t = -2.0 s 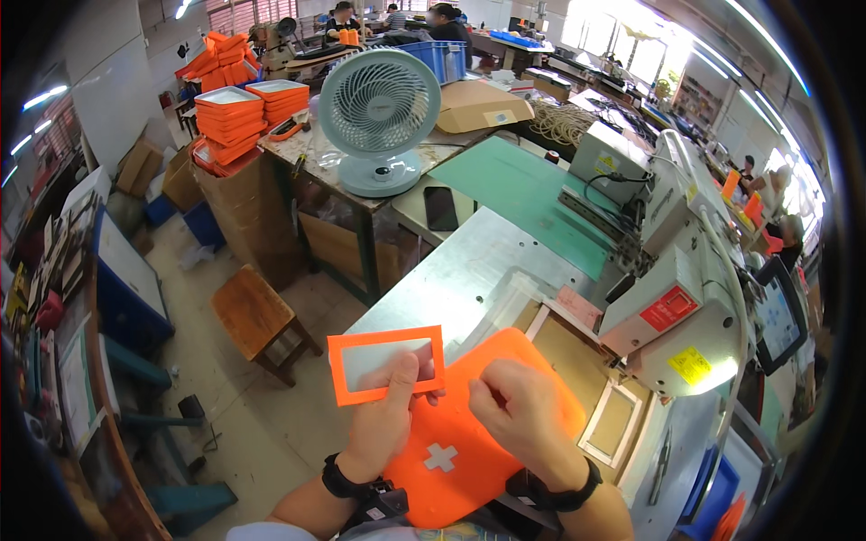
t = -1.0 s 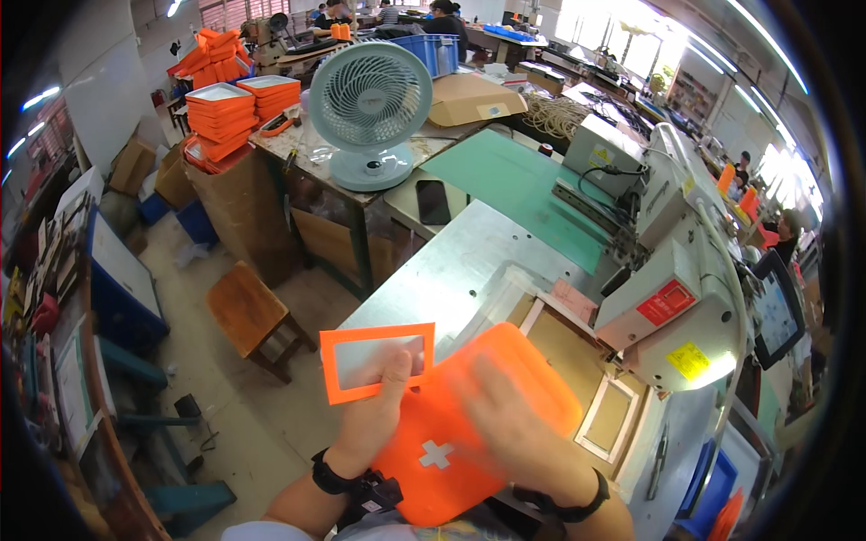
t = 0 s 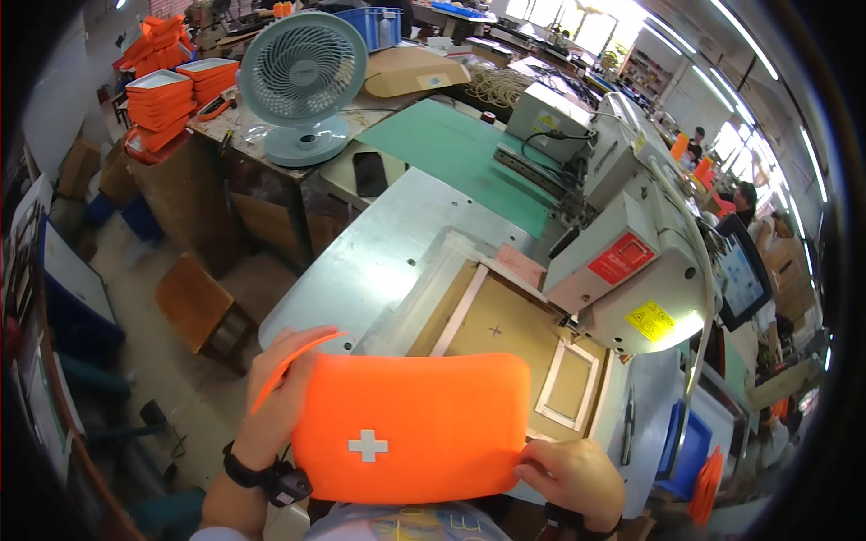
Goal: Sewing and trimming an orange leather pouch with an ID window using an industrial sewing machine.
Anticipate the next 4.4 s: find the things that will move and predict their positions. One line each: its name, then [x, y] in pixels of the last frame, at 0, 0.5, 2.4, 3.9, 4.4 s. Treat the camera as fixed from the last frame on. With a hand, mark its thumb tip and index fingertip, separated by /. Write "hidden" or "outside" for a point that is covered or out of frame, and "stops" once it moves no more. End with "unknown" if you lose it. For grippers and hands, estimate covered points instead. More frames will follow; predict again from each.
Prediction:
orange pouch panel with white cross and silver lining: [410, 427] [449, 422] stops
orange-framed clear ID window: [287, 362] [367, 352] [371, 353] [352, 336] [351, 334]
left hand: [318, 349]/[333, 332] [385, 337]/[396, 326] [391, 338]/[399, 324] [376, 330]/[388, 322] [378, 327]/[384, 321]
right hand: [522, 471]/[524, 447] [527, 445]/[529, 419] [522, 404]/[524, 396] [527, 482]/[533, 465] [487, 502]/[483, 483]

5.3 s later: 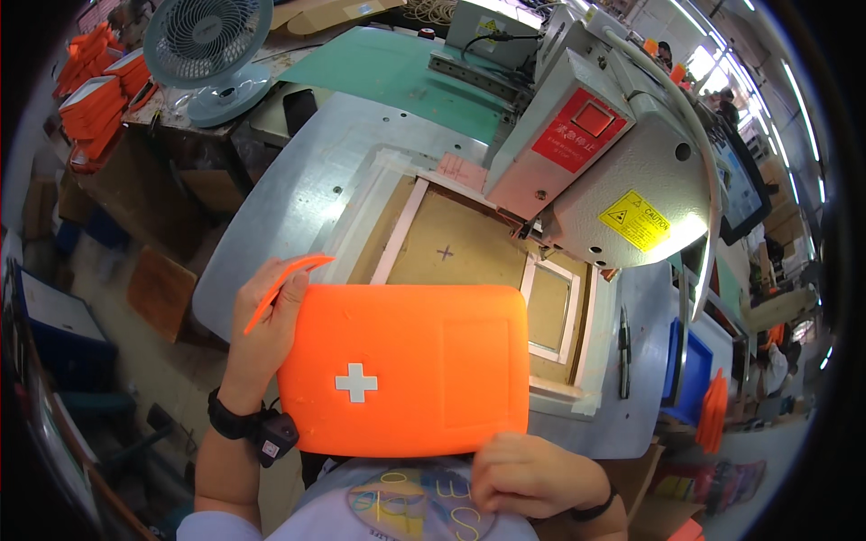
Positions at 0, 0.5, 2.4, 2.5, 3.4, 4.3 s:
orange pouch panel with white cross and silver lining: [405, 368] [404, 362] [388, 359] stops
orange-framed clear ID window: [280, 287] [267, 285] [364, 432] stops
left hand: [305, 272]/[319, 262] [289, 271]/[301, 265] [357, 408]/[369, 377] stops
right hand: [480, 502]/[485, 489] [523, 402]/[536, 349] [477, 379]/[460, 358] [479, 380]/[459, 356] [488, 380]/[463, 356] [472, 453]/[456, 439]

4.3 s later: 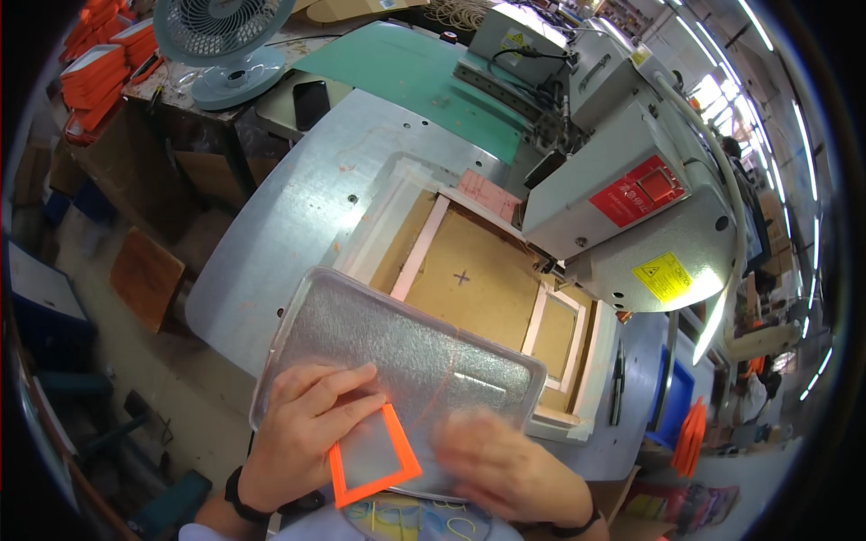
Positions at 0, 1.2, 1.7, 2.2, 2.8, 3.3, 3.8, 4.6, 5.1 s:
orange pouch panel with white cross and silver lining: [392, 379] [307, 351] [326, 263] [331, 256] stops
orange-framed clear ID window: [372, 453] [72, 452] [144, 403] [467, 413] [564, 379] [555, 338] [549, 338] [544, 350] [542, 349]
left hand: [362, 431]/[377, 402] [65, 438]/[53, 381] [188, 425]/[190, 417] [463, 442]/[460, 430] [514, 391]/[515, 382] [508, 352]/[526, 320] [512, 354]/[538, 329] [520, 357]/[542, 322] [517, 357]/[543, 318]
right hand: [474, 475]/[460, 463] [486, 411]/[465, 404] [359, 415]/[351, 403] [525, 404]/[520, 369] [597, 369]/[593, 359] [563, 377]/[567, 367] [557, 384]/[557, 370] [565, 344]/[564, 327] [567, 337]/[566, 321]

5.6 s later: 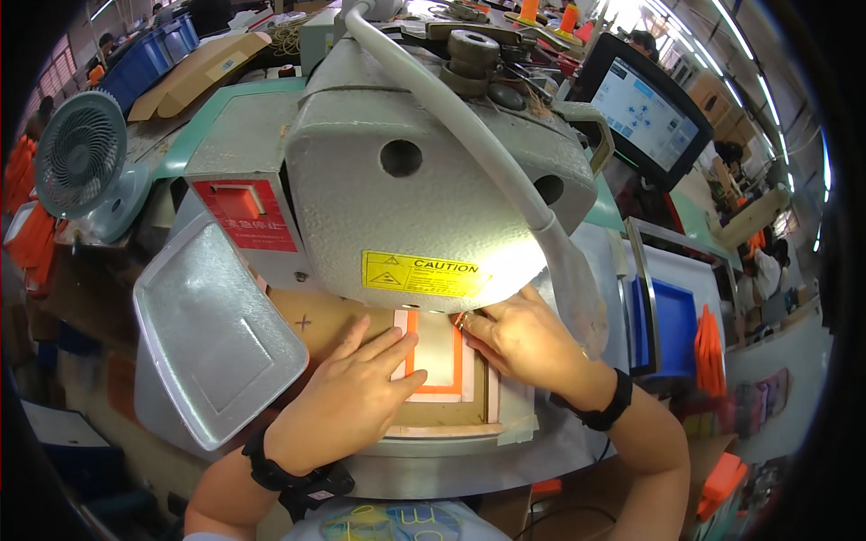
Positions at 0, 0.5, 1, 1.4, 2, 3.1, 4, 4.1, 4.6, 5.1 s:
metal thread snips: [555, 339] [555, 339] [555, 339] hidden hidden [605, 237] [584, 287] [600, 288] [647, 355] hidden
left hand: [389, 400]/[423, 376] [389, 405]/[428, 379] [408, 400]/[426, 378] [429, 389]/[425, 385] [401, 426]/[411, 384] [244, 434]/[225, 398] [225, 438]/[224, 420] [226, 437]/[225, 421] [223, 433]/[224, 416] [238, 429]/[238, 416]
right hand: [472, 339]/[464, 317] [467, 383]/[471, 330] [464, 389]/[465, 327] [461, 388]/[457, 318] [459, 377]/[455, 309] [642, 269]/[640, 264] [595, 309]/[603, 299] [609, 307]/[613, 300] [651, 354]/[646, 355] [668, 356]/[668, 349]

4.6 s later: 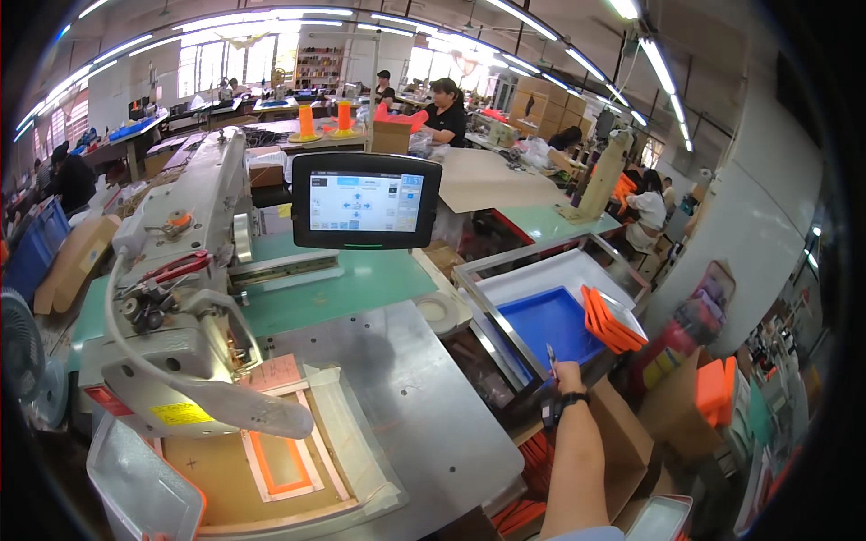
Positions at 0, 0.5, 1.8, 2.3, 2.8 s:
orange pouch panel with white cross and silver lining: [141, 487] [144, 484] [202, 481] [218, 459] [240, 481]
left hand: outside outside [126, 518]/[91, 486] [143, 505]/[122, 494] [186, 524]/[181, 523]
right hand: [552, 360]/[549, 363] [573, 350]/[569, 345] [310, 505]/[276, 441] [334, 465]/[328, 455] [362, 470]/[335, 466]

